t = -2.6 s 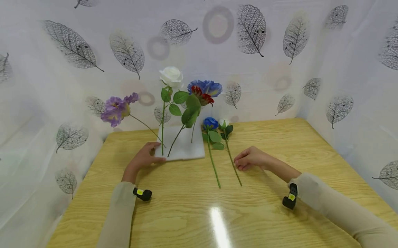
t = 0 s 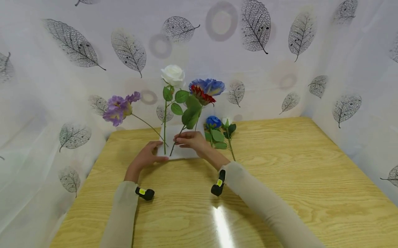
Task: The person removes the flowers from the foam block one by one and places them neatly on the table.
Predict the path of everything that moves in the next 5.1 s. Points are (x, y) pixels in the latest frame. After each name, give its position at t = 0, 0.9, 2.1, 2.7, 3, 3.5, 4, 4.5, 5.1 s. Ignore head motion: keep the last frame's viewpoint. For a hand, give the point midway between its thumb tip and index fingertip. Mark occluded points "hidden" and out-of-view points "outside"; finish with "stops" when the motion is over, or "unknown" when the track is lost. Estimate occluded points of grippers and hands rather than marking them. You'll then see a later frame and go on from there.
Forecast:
red flower with leafy stem: (191, 116) (185, 117) (191, 116) (199, 115) (196, 115) (196, 118) (206, 119) (223, 116) (243, 115)
right hand: (176, 138) (172, 140) (175, 137) (181, 138) (184, 140) (191, 146) (205, 147) (220, 145) (239, 141)

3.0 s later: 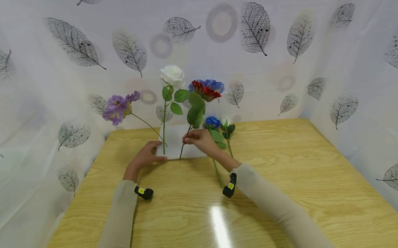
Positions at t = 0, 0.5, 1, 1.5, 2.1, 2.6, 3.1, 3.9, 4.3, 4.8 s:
red flower with leafy stem: (195, 115) (195, 118) (206, 119) (222, 116) (242, 115) (251, 119) (250, 126) (249, 130) (248, 131) (246, 132)
right hand: (183, 139) (190, 145) (204, 147) (220, 145) (238, 142) (248, 143) (251, 148) (252, 153) stops

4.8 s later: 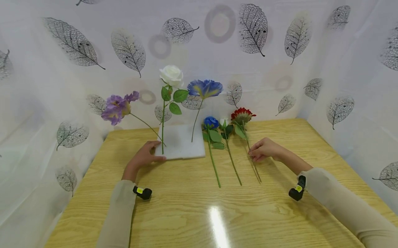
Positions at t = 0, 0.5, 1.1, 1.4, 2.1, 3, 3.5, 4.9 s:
right hand: (250, 154) (247, 155) (244, 156) (243, 156) (243, 155) (237, 146) (214, 134) (193, 125)

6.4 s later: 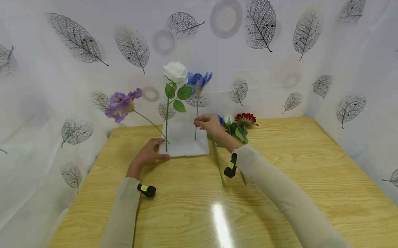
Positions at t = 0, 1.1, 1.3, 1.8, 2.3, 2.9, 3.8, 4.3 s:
blue iris with thin stem: (198, 99) (207, 100) (211, 100) (226, 98) (250, 99) (266, 106) (276, 122) (274, 128)
right hand: (194, 121) (203, 123) (207, 124) (220, 124) (244, 125) (263, 131) (275, 142) (274, 146)

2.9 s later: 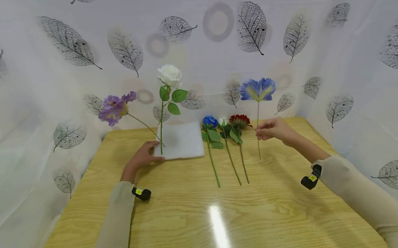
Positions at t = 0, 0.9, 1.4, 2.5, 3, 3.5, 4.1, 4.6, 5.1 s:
blue iris with thin stem: (258, 107) (268, 123) (266, 129) (255, 134) (255, 135) (255, 136) (256, 137) (249, 133) (249, 133)
right hand: (257, 131) (268, 142) (267, 146) (258, 151) (256, 153) (256, 154) (257, 154) (259, 149) (245, 137)

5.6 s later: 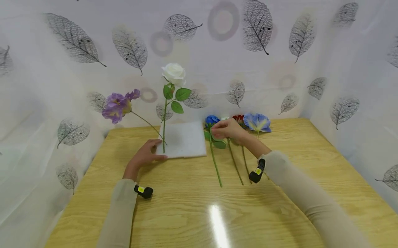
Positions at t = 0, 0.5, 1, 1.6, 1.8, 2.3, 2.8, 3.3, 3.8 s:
right hand: (212, 131) (185, 129) (170, 131) (164, 133) (164, 134) (162, 136) stops

